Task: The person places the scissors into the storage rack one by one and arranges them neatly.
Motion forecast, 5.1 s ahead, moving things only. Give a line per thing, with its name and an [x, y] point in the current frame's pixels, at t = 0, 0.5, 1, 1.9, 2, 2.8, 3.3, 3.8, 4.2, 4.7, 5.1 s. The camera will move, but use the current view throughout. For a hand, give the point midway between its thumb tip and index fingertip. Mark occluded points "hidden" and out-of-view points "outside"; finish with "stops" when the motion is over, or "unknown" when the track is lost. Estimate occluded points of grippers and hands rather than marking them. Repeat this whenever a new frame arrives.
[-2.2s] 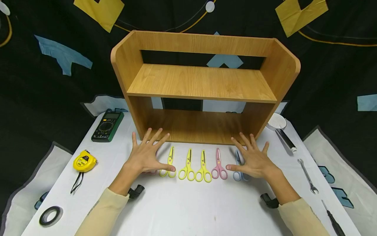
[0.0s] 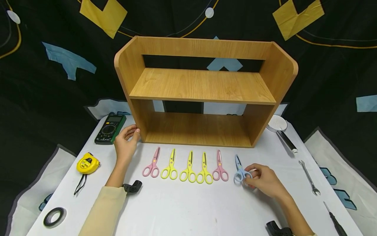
blue scissors: [240, 171] [228, 147] [186, 91] [146, 83] stops
pink scissors: [220, 168] [220, 168] [220, 168] [220, 168] [220, 168] [220, 168] [220, 168] [220, 167] [223, 168] [222, 140] [196, 87]
right hand: [239, 174] [229, 152] [185, 96] [144, 87] [144, 88] [217, 132] [220, 168] [218, 174] [222, 172] [221, 148] [194, 94]

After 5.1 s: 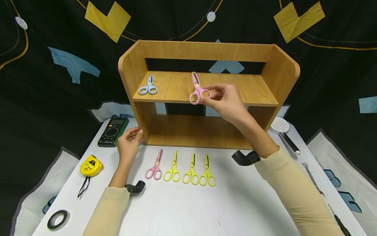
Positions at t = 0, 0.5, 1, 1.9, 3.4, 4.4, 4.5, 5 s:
pink scissors: [198, 89] [172, 85] stops
yellow scissors: [207, 172] [207, 172] [207, 172] [207, 172] [210, 172] [200, 84] [195, 81] [188, 86]
right hand: [197, 96] [170, 87] [168, 90] [216, 146] [210, 176] [201, 90] [196, 86] [188, 90]

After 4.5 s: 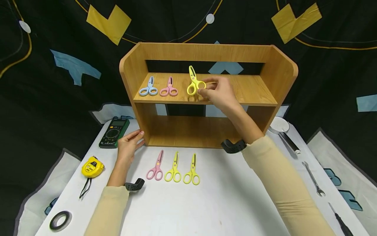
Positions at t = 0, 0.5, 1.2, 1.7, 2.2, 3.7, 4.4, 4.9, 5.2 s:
yellow scissors: [194, 82] [188, 87] stops
yellow scissors: [193, 171] [193, 171] [193, 171] [193, 171] [193, 171] [214, 139] [210, 84] [207, 88] [207, 88]
right hand: [196, 86] [188, 91] [204, 107] [205, 155] [193, 172] [215, 146] [208, 87] [205, 92] [210, 91]

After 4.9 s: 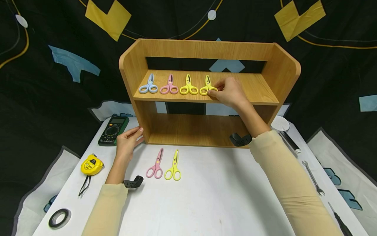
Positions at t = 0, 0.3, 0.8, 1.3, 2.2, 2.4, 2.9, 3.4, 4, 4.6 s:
yellow scissors: [174, 167] [174, 167] [174, 167] [174, 167] [176, 167] [180, 168] [204, 138] [234, 84] [228, 86] [227, 87]
right hand: [206, 90] [211, 89] [213, 123] [185, 160] [174, 173] [179, 170] [207, 144] [235, 89] [227, 89] [227, 94]

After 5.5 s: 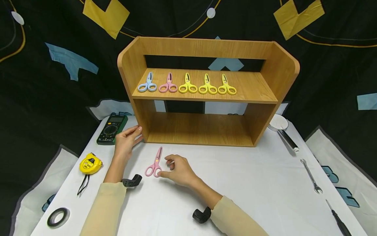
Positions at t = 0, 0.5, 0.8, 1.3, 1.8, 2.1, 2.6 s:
pink scissors: [156, 164] [156, 164] [160, 164] [176, 161] [217, 123] [245, 89] [249, 84]
right hand: [158, 165] [153, 170] [157, 169] [175, 163] [218, 130] [245, 96] [248, 84]

